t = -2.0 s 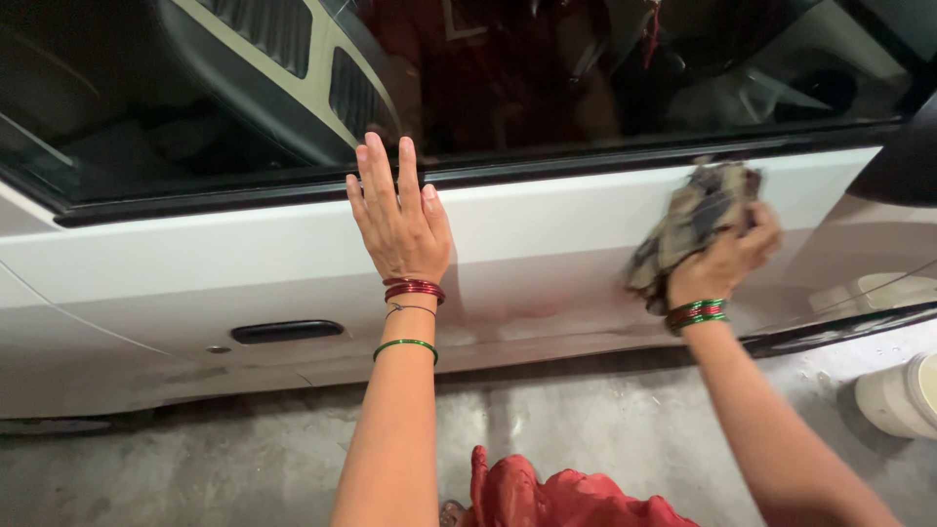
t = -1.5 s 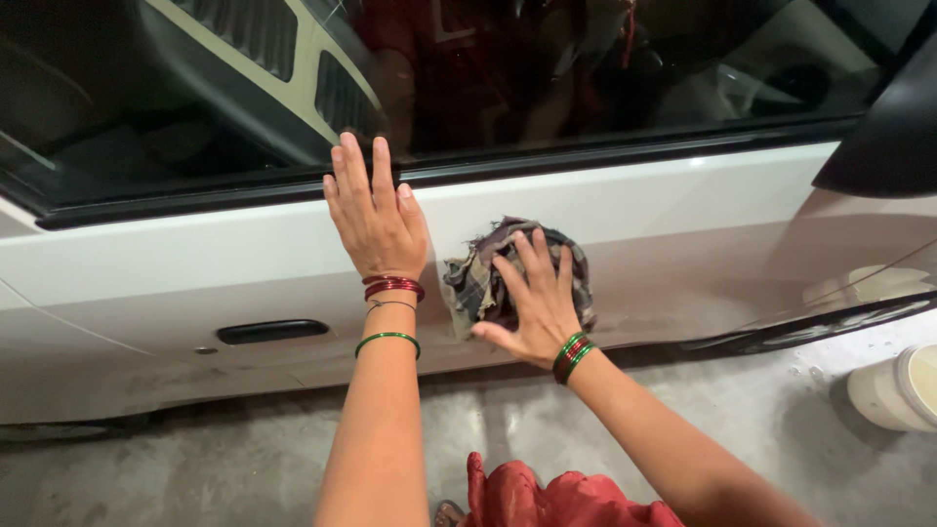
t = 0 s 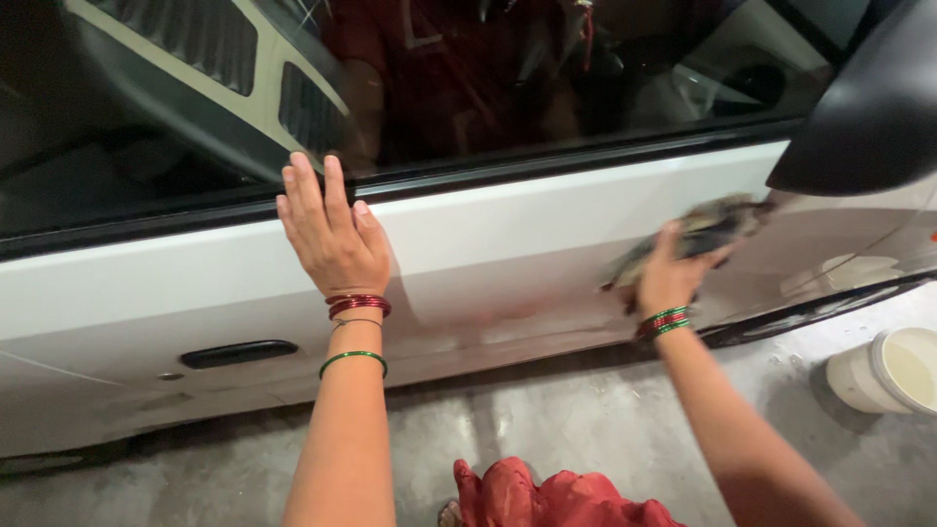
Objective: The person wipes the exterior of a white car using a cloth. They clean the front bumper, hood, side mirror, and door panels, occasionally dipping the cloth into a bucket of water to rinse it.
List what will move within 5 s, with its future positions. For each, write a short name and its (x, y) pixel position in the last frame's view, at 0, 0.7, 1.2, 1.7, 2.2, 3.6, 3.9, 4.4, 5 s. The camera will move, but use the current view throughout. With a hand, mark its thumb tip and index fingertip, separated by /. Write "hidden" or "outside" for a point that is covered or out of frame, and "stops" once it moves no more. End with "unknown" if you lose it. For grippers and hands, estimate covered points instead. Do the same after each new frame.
checkered cloth: (691, 244) (786, 250) (770, 268) (609, 306) (604, 284) (679, 207) (617, 207) (462, 239) (316, 251)
left hand: (357, 202)/(330, 156) (359, 202)/(330, 157) (361, 200)/(332, 157) (363, 199)/(332, 154) (366, 202)/(335, 156) (366, 201)/(334, 156) (364, 200)/(334, 155) (237, 237)/(194, 188) (70, 248)/outside
right hand: (669, 229)/(733, 245) (837, 188)/(873, 191) (856, 226)/(823, 211) (668, 277)/(637, 262) (614, 258)/(596, 268) (654, 188)/(733, 185) (570, 210)/(638, 188) (406, 252)/(459, 200) (294, 301)/(278, 230)

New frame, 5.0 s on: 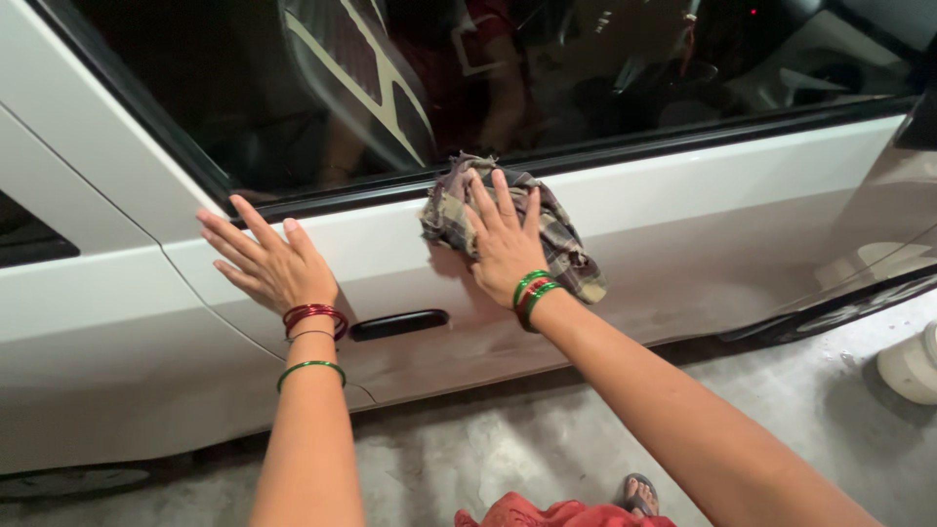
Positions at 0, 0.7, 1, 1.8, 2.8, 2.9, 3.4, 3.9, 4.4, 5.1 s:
checkered cloth: (498, 220) (692, 190) (609, 208) (564, 270) (759, 351) (775, 372) (847, 421) outside outside outside
left hand: (290, 221)/(231, 196) (291, 221)/(234, 196) (294, 220)/(236, 194) (295, 219)/(235, 196) (654, 272)/(618, 229) (702, 293)/(676, 250) (853, 378)/(834, 348) outside outside outside
right hand: (474, 265)/(466, 202) (656, 186)/(696, 148) (558, 224)/(620, 189) (577, 295)/(567, 253) (839, 354)/(849, 332) (865, 367)/(872, 343) outside outside outside outside

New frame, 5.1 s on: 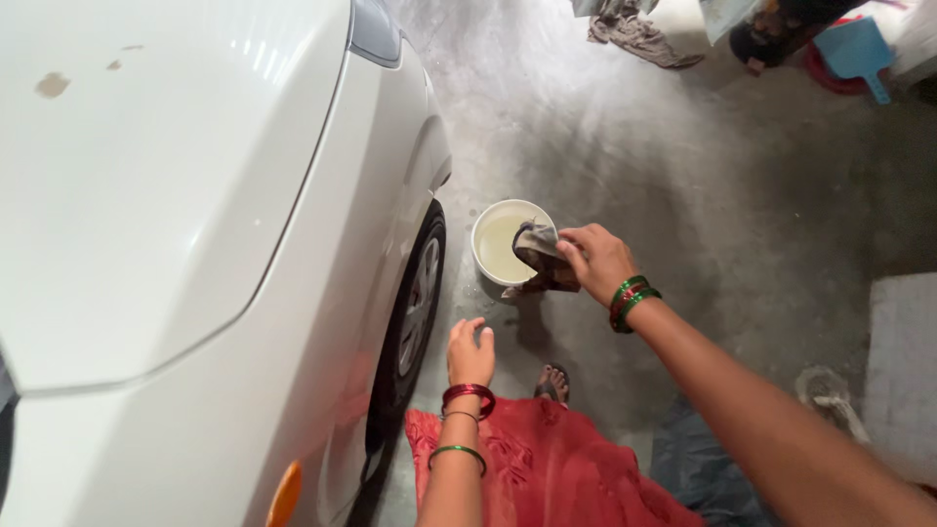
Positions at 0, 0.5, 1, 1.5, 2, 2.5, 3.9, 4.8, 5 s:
checkered cloth: (542, 259) (517, 247) (517, 247) (519, 248) (523, 258) (501, 243) (517, 228) stops
left hand: (486, 331)/(480, 321) (491, 287)/(487, 283) (490, 257)/(485, 250) (490, 248)/(487, 230) (485, 252)/(487, 228) (490, 264)/(490, 234) (507, 212)/(483, 220) (511, 229)/(513, 216) (503, 224)/(505, 213)
right hand: (563, 244)/(563, 234) (562, 263)/(565, 259) (532, 258)/(536, 255) (495, 263)/(504, 260) (512, 273)/(517, 271) (500, 256)/(503, 253) (523, 209)/(526, 212) (534, 206)/(525, 219) (533, 206)/(530, 214)

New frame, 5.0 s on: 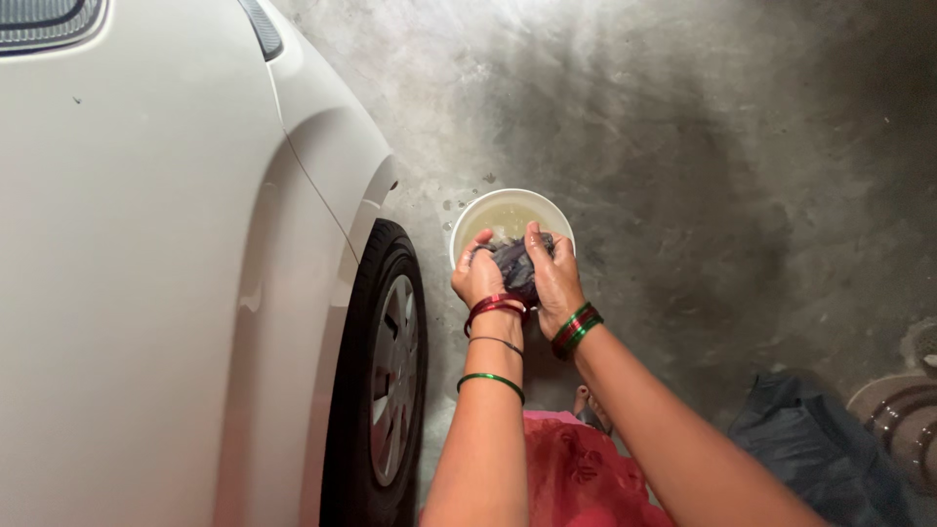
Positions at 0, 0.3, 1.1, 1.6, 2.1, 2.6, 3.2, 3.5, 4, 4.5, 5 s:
checkered cloth: (518, 265) (528, 255) (527, 237) (519, 248) (525, 243) (526, 234) (537, 244) (535, 241) (549, 336) (529, 467) outside
left hand: (491, 251)/(490, 233) (489, 235)/(501, 232) (483, 206)/(507, 222) (491, 194)/(482, 203) (565, 290)/(564, 268) (548, 253)/(526, 244) (525, 254)/(516, 243) (549, 278)/(509, 220) (579, 333)/(523, 271) (439, 385)/(455, 372) outside
right hand: (535, 226)/(531, 230) (543, 226)/(555, 196) (531, 188)/(521, 220) (529, 184)/(514, 188) (492, 187)/(480, 189) (507, 177)/(515, 213) (518, 184)/(519, 218) (510, 189)/(508, 206) (563, 279)/(541, 279) outside/(507, 387) unknown

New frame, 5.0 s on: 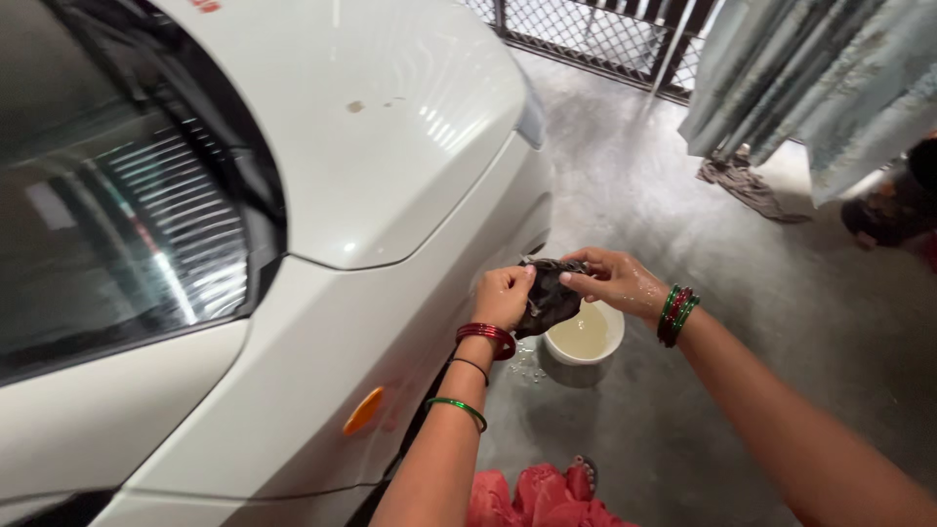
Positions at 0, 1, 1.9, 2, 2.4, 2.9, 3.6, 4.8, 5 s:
checkered cloth: (548, 296) (397, 445) (375, 454) (357, 458) (269, 430) (338, 410) (302, 443) outside outside
left hand: (531, 268)/(525, 291) (332, 350)/(349, 375) (339, 470)/(318, 495) (302, 464)/(284, 483) (286, 440)/(226, 413) (336, 433)/(307, 393) (294, 466)/(256, 435) outside outside
right hand: (567, 279)/(559, 267) (389, 363)/(379, 348) (338, 360)/(356, 349) (339, 334)/(358, 332) (268, 370)/(254, 326) (346, 407)/(318, 361) (317, 417)/(278, 383) outside outside

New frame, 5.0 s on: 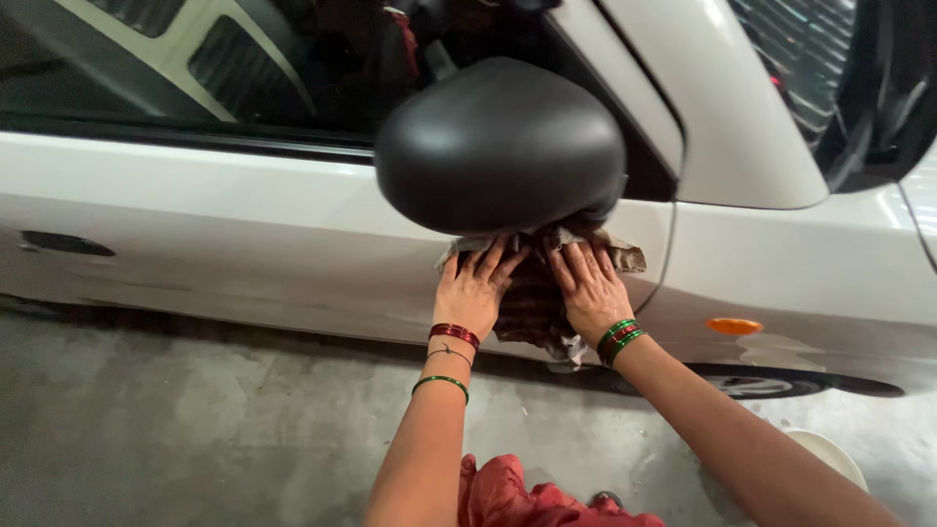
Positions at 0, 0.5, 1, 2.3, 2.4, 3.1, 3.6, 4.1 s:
checkered cloth: (537, 288) (442, 264) (348, 238) (187, 214) (166, 212) (34, 197) outside outside
left hand: (508, 281)/(523, 245) (411, 250)/(419, 207) (329, 229)/(321, 176) (175, 208)/(138, 148) (151, 203)/(110, 143) (23, 184)/outside outside outside
right hand: (572, 288)/(555, 245) (467, 242)/(470, 221) (367, 211)/(348, 158) (174, 193)/(148, 137) (151, 193)/(126, 138) (5, 175)/outside outside outside

